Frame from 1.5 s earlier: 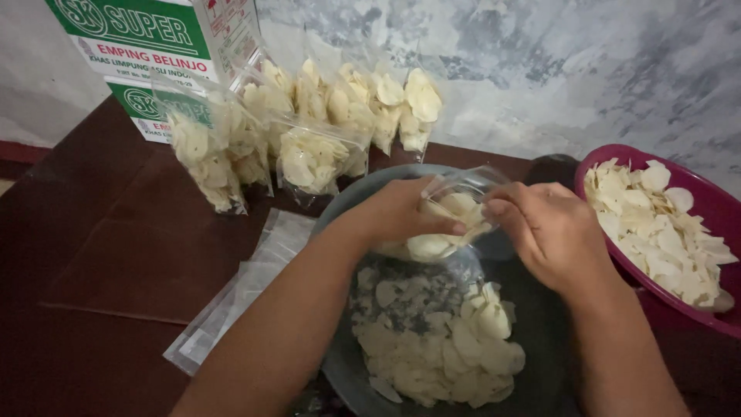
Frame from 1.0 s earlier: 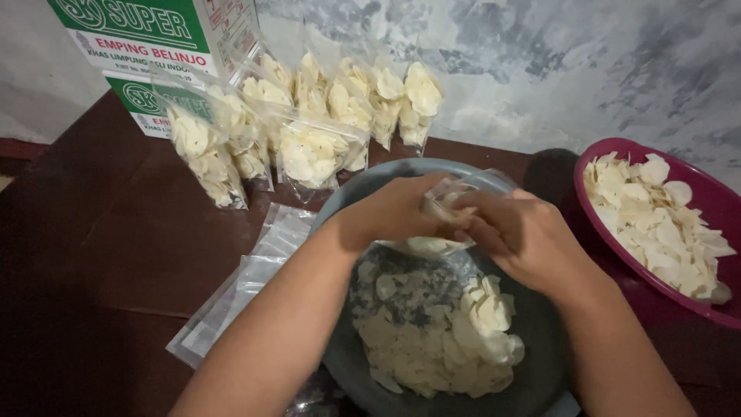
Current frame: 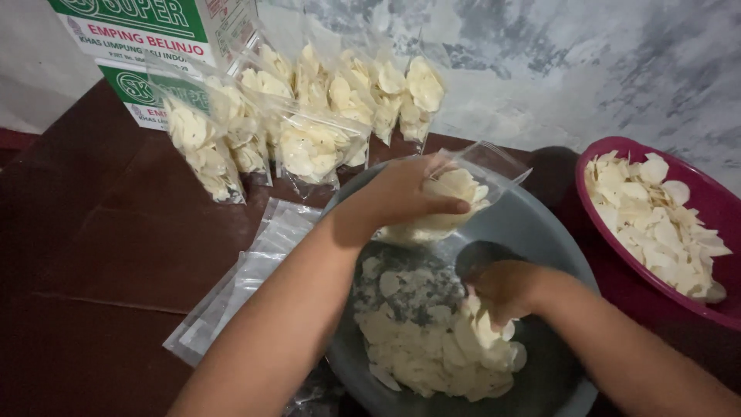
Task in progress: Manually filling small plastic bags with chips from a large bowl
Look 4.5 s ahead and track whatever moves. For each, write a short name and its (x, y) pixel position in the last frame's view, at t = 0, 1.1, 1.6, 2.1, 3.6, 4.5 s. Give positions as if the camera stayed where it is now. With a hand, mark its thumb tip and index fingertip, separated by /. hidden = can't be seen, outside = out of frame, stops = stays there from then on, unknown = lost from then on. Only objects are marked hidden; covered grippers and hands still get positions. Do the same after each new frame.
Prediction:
clear plastic bag of chips: (452, 197) (459, 203) (454, 202) (459, 204) (455, 214) (451, 199)
left hand: (469, 214)/(455, 172) (468, 228)/(466, 185) (462, 231)/(462, 174) (471, 229)/(454, 201) (476, 216)/(478, 186) (464, 210)/(458, 171)
right hand: (497, 326)/(487, 307) (504, 188)/(494, 178) (496, 199)/(484, 192) (504, 170)/(499, 159) (482, 212)/(466, 213) (411, 319)/(385, 303)

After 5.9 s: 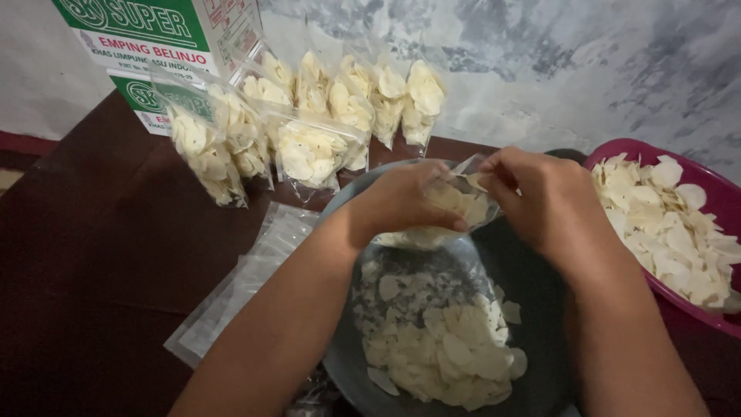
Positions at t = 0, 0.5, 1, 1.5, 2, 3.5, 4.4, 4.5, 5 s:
left hand: (459, 231)/(447, 193) (470, 238)/(459, 175) (471, 239)/(458, 170) (464, 233)/(455, 177) (467, 224)/(459, 178) (456, 215)/(443, 174) (451, 220)/(440, 175) (451, 222)/(440, 180) (456, 217)/(443, 170)
right hand: (491, 187)/(488, 169) (486, 186)/(481, 187) (479, 188)/(474, 191) (481, 184)/(478, 182) (464, 186)/(460, 179) (445, 356)/(436, 339) (484, 157)/(485, 149) (483, 164)/(477, 150) (413, 280)/(403, 271)

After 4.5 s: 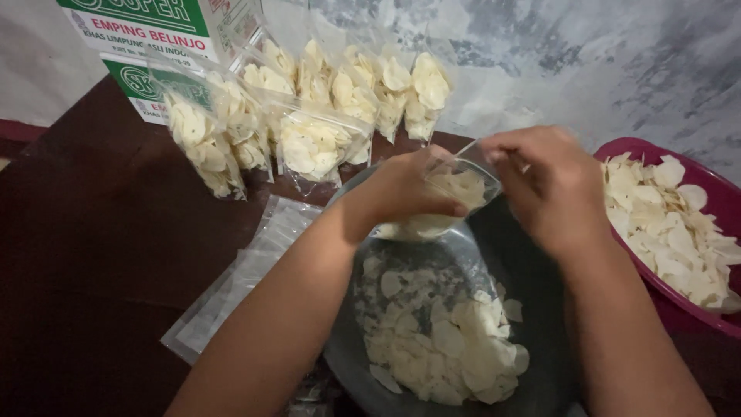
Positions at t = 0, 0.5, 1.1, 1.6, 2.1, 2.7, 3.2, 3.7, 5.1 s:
clear plastic bag of chips: (447, 193) (453, 190) (454, 193) (465, 194) (469, 202) (463, 204) (465, 203) (460, 202) (433, 205)
handful of pale round chips: hidden hidden hidden hidden (426, 319) (513, 166) (479, 194) hidden hidden
left hand: (458, 217)/(447, 174) (463, 212)/(450, 164) (466, 216)/(452, 167) (478, 218)/(465, 167) (469, 225)/(469, 174) (466, 221)/(470, 185) (462, 232)/(473, 185) (460, 229)/(472, 176) (456, 184)/(451, 174)
right hand: (495, 159)/(489, 144) (417, 274)/(406, 265) (417, 319)/(410, 312) (452, 361)/(431, 328) (437, 339)/(426, 321) (513, 182)/(513, 156) (495, 195)/(502, 172) (489, 189)/(471, 178) (471, 181)/(477, 168)

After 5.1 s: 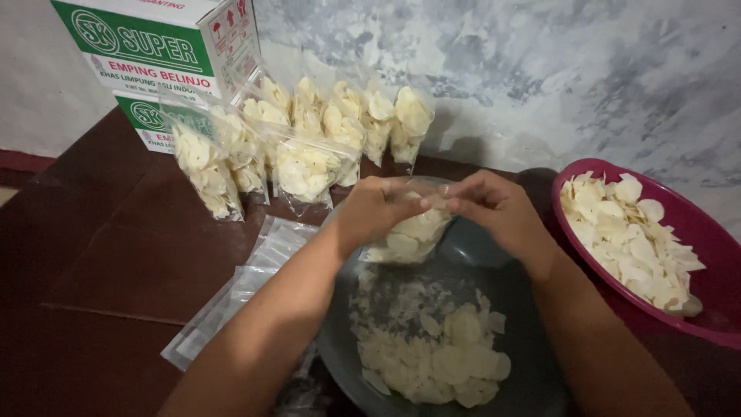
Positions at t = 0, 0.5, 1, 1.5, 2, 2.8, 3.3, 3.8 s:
clear plastic bag of chips: (412, 226) (410, 231) (416, 234) (411, 236) (416, 234) (413, 220) (422, 223) (437, 232)
left hand: (430, 207)/(427, 198) (436, 209)/(429, 192) (445, 238)/(444, 185) (443, 224)/(442, 210) (440, 231)/(444, 210) (423, 198)/(425, 186) (425, 188)/(429, 182) (436, 198)/(437, 190)
right hand: (445, 204)/(449, 192) (449, 204)/(455, 171) (443, 234)/(431, 209) (432, 237)/(430, 218) (452, 205)/(442, 215) (446, 204)/(443, 181) (456, 187)/(458, 182) (475, 187)/(480, 180)

